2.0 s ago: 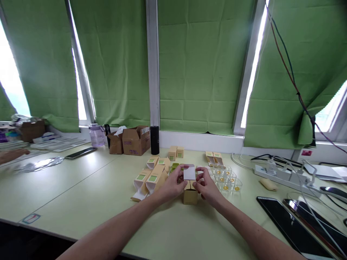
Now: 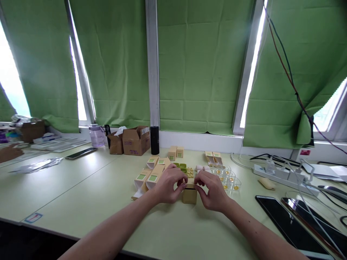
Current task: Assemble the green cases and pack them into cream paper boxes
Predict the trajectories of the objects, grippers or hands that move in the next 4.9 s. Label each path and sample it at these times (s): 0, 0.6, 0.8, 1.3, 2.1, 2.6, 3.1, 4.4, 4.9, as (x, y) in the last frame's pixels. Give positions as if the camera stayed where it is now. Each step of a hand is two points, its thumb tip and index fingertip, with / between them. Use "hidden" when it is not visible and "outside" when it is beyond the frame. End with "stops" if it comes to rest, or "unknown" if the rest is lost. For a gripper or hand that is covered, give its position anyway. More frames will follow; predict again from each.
cream paper box: (189, 194) (189, 192) (189, 192) (190, 191) (188, 190) (190, 190) (190, 190) (182, 155) (180, 152)
left hand: (184, 185)/(186, 186) (184, 190)/(183, 192) (186, 191)/(182, 194) (182, 177)/(185, 179) (180, 177)/(188, 176) (179, 177)/(182, 182) (185, 179)/(187, 176) (180, 160)/(185, 153) (185, 164)/(185, 160)
right hand: (197, 187)/(197, 188) (197, 191)/(198, 193) (197, 193)/(199, 195) (199, 194)/(198, 187) (195, 195)/(198, 187) (202, 191)/(198, 183) (203, 195)/(203, 195) (200, 195)/(202, 197) (200, 195)/(202, 197)

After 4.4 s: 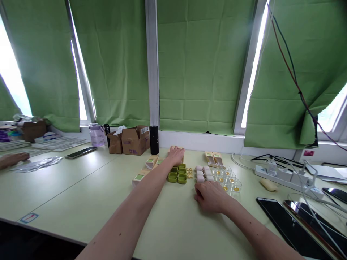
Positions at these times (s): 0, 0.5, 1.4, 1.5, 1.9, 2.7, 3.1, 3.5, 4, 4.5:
green case shell: (182, 178) (182, 178) (182, 178) (182, 178) (182, 178) (183, 181) (188, 177) stops
left hand: (179, 160)/(184, 153) (184, 165)/(184, 160) (186, 160)/(184, 156) (185, 158)/(184, 155) (179, 162)/(181, 161) (174, 185)/(175, 189) (181, 182)/(181, 188) (182, 177)/(187, 171) (185, 178)/(185, 173) (180, 172)/(183, 173)
right hand: (199, 197)/(201, 198) (198, 197)/(200, 199) (198, 196)/(200, 198) (198, 197)/(200, 199) (198, 197)/(199, 198) (195, 189)/(194, 186) (194, 183)/(192, 171) (196, 180)/(196, 166) (195, 179)/(193, 166) (192, 182)/(192, 169)

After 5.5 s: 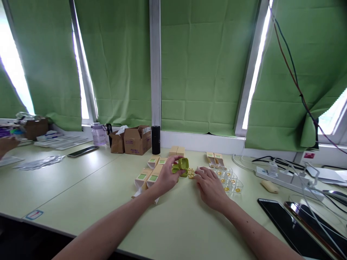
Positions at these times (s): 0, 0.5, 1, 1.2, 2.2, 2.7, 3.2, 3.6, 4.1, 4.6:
green case shell: (184, 164) (185, 167) (185, 166) (185, 167) (190, 173) (191, 174) (191, 175) (191, 178) stops
small gold ring fitting: hidden hidden (193, 180) (193, 174) (198, 172) (196, 175) (194, 175) (194, 177) hidden hidden
left hand: (182, 170)/(182, 158) (184, 174)/(184, 161) (183, 173)/(184, 160) (184, 174)/(184, 161) (189, 180)/(189, 167) (191, 182)/(191, 169) (192, 184)/(193, 170) (192, 185)/(195, 172) (193, 187)/(196, 173) (193, 189)/(196, 174)
right hand: (200, 183)/(193, 180) (193, 186)/(193, 185) (198, 182)/(194, 184) (196, 177)/(192, 175) (198, 173)/(199, 171) (196, 177)/(196, 176) (199, 176)/(195, 174) (200, 177)/(194, 177) (200, 177)/(195, 179) (199, 177)/(195, 182)

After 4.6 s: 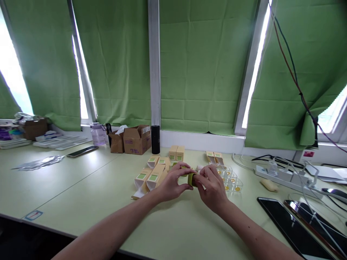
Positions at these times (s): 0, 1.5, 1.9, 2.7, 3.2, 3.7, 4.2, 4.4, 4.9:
green case shell: (191, 179) (193, 174) stops
left hand: (193, 188)/(196, 174) (189, 174)/(188, 177) (190, 173)/(188, 178) (191, 173)/(187, 177) (189, 173)/(186, 176) (187, 172)/(185, 177) (188, 177)/(188, 166) (191, 180)/(192, 167) (189, 177)/(192, 167)
right hand: (198, 177)/(195, 182) (196, 178)/(195, 169) (196, 178)/(194, 169) (196, 178)/(195, 169) (196, 178)/(195, 169) (197, 178)/(195, 168) (200, 178)/(194, 166) (199, 178)/(192, 173) (198, 178)/(190, 173)

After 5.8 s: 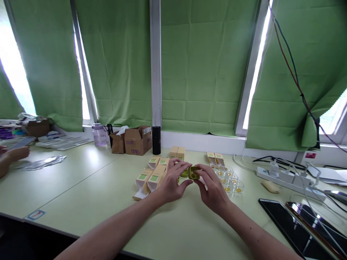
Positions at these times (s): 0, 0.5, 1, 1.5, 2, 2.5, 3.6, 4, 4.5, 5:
green case shell: (194, 173) (196, 173) (194, 175) (186, 168) (186, 166) (185, 166) (188, 170) (188, 170) (189, 172) (191, 174)
small gold ring fitting: hidden (191, 175) (190, 173) (181, 169) (181, 168) (180, 168) (182, 170) (182, 170) (184, 172) (185, 174)
white rounded insert: hidden hidden hidden (210, 179) (210, 179) (203, 168) (203, 171) (201, 171) (197, 173) (197, 174)
left hand: (191, 180)/(193, 166) (189, 181)/(194, 166) (192, 180)/(194, 169) (189, 174)/(185, 165) (188, 174)/(185, 162) (187, 172)/(185, 162) (189, 178)/(187, 165) (187, 177)/(188, 165) (188, 179)/(189, 167) (190, 182)/(192, 169)
right hand: (198, 179)/(193, 174) (201, 169)/(200, 170) (203, 169)/(197, 172) (208, 169)/(207, 167) (218, 183)/(212, 177) (204, 168)/(203, 166) (201, 169)/(199, 170) (200, 173)/(199, 169) (195, 174)/(195, 173) (194, 174)/(194, 176)

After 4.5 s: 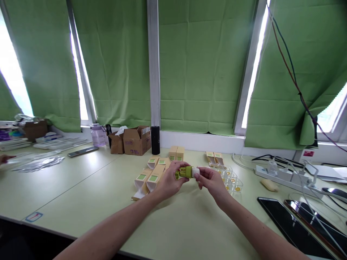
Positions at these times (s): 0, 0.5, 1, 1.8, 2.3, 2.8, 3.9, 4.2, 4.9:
small gold ring fitting: (183, 172) (184, 174) (185, 173) hidden hidden hidden hidden hidden (190, 174)
left hand: (187, 179)/(188, 166) (189, 181)/(191, 168) (190, 181)/(191, 169) (191, 181)/(192, 163) (189, 174)/(191, 161) (192, 176)/(195, 165) (196, 178)/(195, 168) (195, 177)/(193, 164) (187, 176)/(190, 163)
right hand: (193, 174)/(193, 172) (193, 174)/(192, 176) (194, 173)/(192, 167) (192, 174)/(195, 173) (194, 179)/(195, 168) (195, 180)/(190, 170) (196, 181)/(187, 170) (196, 181)/(191, 170) (200, 167)/(200, 169)

